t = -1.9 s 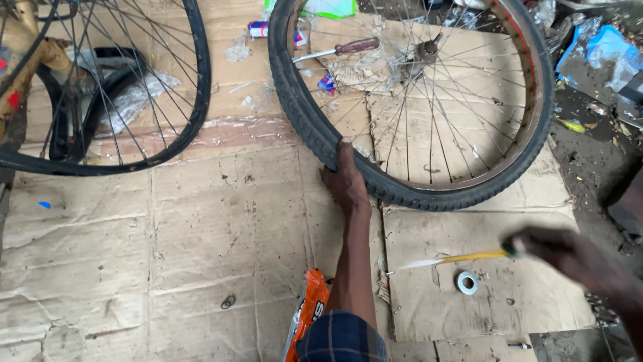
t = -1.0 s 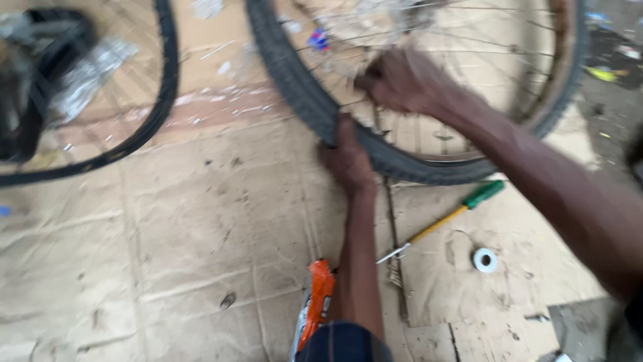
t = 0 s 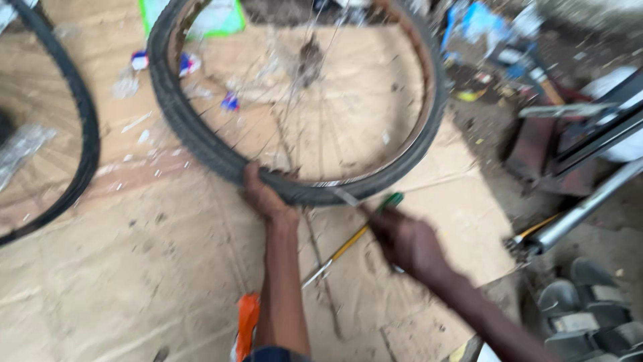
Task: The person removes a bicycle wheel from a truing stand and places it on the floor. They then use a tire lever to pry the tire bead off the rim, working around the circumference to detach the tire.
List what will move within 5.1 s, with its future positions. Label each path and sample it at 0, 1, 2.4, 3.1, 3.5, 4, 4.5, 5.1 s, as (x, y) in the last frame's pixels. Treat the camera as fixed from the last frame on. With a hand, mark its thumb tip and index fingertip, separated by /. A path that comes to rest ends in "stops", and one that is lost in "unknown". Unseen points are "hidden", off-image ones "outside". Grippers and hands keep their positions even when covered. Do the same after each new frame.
bicycle wheel with knobby tire and rusty rim: (304, 70) (304, 74) (303, 118) (306, 100) (302, 99) (301, 92) (306, 90) (297, 92)
brown-handled flat screwdriver: (366, 211) (366, 166) (349, 153) (360, 211) (345, 212) (354, 164) (376, 213) (356, 170)
left hand: (252, 163)/(264, 169) (257, 156)/(262, 159) (249, 156)/(265, 165) (248, 164)/(275, 167) (247, 164)/(273, 163) (244, 156)/(260, 156) (234, 163)/(268, 161) (235, 163)/(266, 167)
right hand: (373, 233)/(360, 205) (371, 165)/(370, 166) (353, 154)/(352, 149) (376, 232)/(370, 212) (354, 230)/(348, 205) (361, 157)/(363, 159) (388, 237)/(382, 212) (366, 168)/(365, 161)

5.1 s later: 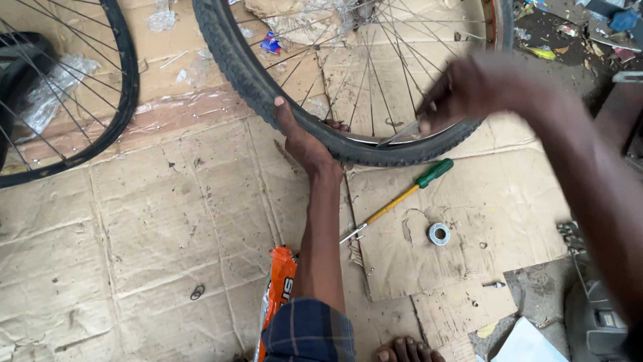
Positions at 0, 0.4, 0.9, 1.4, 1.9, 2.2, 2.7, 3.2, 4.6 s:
bicycle wheel with knobby tire and rusty rim: (359, 16) (362, 24) (370, 21) (367, 10) (376, 7) (380, 12) (371, 10) (376, 15) (373, 8)
brown-handled flat screwdriver: (417, 125) (444, 123) (427, 177) (421, 141) (449, 156) (435, 183) (438, 148) (425, 148) (430, 116)
left hand: (277, 100)/(309, 109) (245, 67)/(284, 87) (279, 102)/(311, 105) (281, 102)/(319, 114) (233, 59)/(266, 70) (276, 109)/(321, 109) (279, 115)/(315, 115) (255, 72)/(275, 80) (281, 116)/(306, 110)
right hand: (426, 124)/(425, 115) (444, 133)/(451, 130) (438, 205)/(429, 176) (437, 149)/(421, 132) (451, 166)/(448, 164) (445, 211)/(442, 186) (448, 114)/(463, 130) (454, 112)/(452, 140) (432, 119)/(430, 109)

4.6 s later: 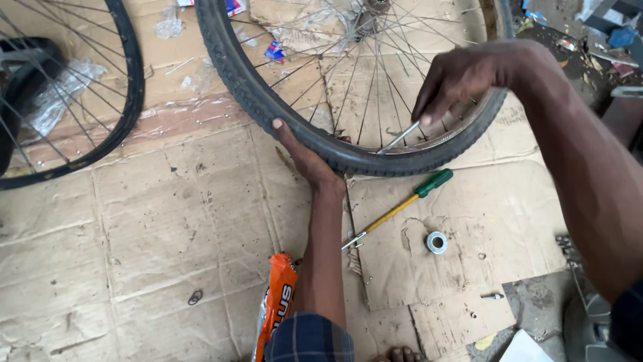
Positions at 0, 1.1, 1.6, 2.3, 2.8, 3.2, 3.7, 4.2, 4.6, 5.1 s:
bicycle wheel with knobby tire and rusty rim: (363, 24) (358, 56) (359, 67) (374, 19) (368, 21) (371, 25) (367, 21) stops
brown-handled flat screwdriver: (418, 124) (399, 187) (397, 159) (397, 161) (431, 187) (405, 184) (420, 124) (427, 188) (410, 185) (413, 101)
left hand: (277, 124)/(301, 119) (257, 122)/(300, 121) (261, 117)/(287, 111) (236, 93)/(257, 85) (290, 112)/(302, 106) (289, 109)/(306, 115) (274, 94)/(290, 100) (288, 109)/(294, 109) (299, 115)/(321, 121) (295, 113)/(310, 118)
right hand: (420, 126)/(419, 117) (402, 202)/(401, 183) (401, 158)/(399, 152) (418, 147)/(422, 158) (440, 213)/(438, 189) (407, 206)/(408, 185) (421, 71)/(438, 98) (428, 198)/(428, 184) (413, 204)/(414, 182) (411, 23)/(426, 60)

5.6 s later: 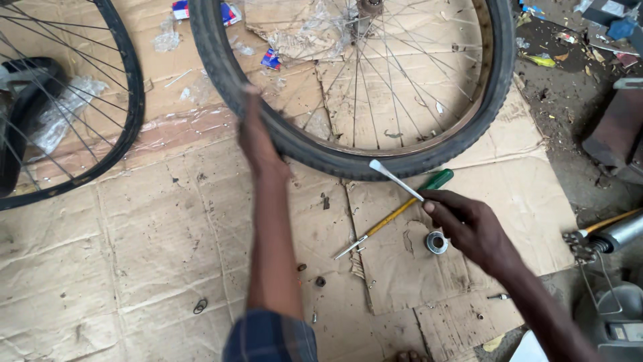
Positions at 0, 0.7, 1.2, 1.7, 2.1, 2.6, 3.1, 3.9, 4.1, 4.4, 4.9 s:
bicycle wheel with knobby tire and rusty rim: (360, 28) (358, 19) (362, 24) (374, 21) (365, 22) (362, 30) (363, 31) (362, 32) (363, 34) (364, 37) (363, 24)
brown-handled flat screwdriver: (422, 200) (418, 148) (446, 139) (409, 244) (400, 305) stops
left hand: (251, 89)/(267, 99) (285, 112)/(301, 122) (279, 106)/(296, 119) (335, 110)/(295, 83) (375, 141)/(316, 92) (374, 149)/(317, 102) (372, 148)/(317, 101) (371, 148)/(317, 102) (371, 150)/(318, 103) (372, 152)/(317, 106) (372, 147)/(316, 102)
right hand: (431, 202)/(426, 200) (424, 114)/(428, 135) (469, 89)/(470, 115) (413, 234)/(411, 222) (418, 188)/(426, 150) (419, 191)/(418, 156) (421, 183)/(418, 159) (416, 191)/(414, 158) (414, 194)/(415, 167) (410, 204)/(406, 166) (403, 157)/(414, 158)

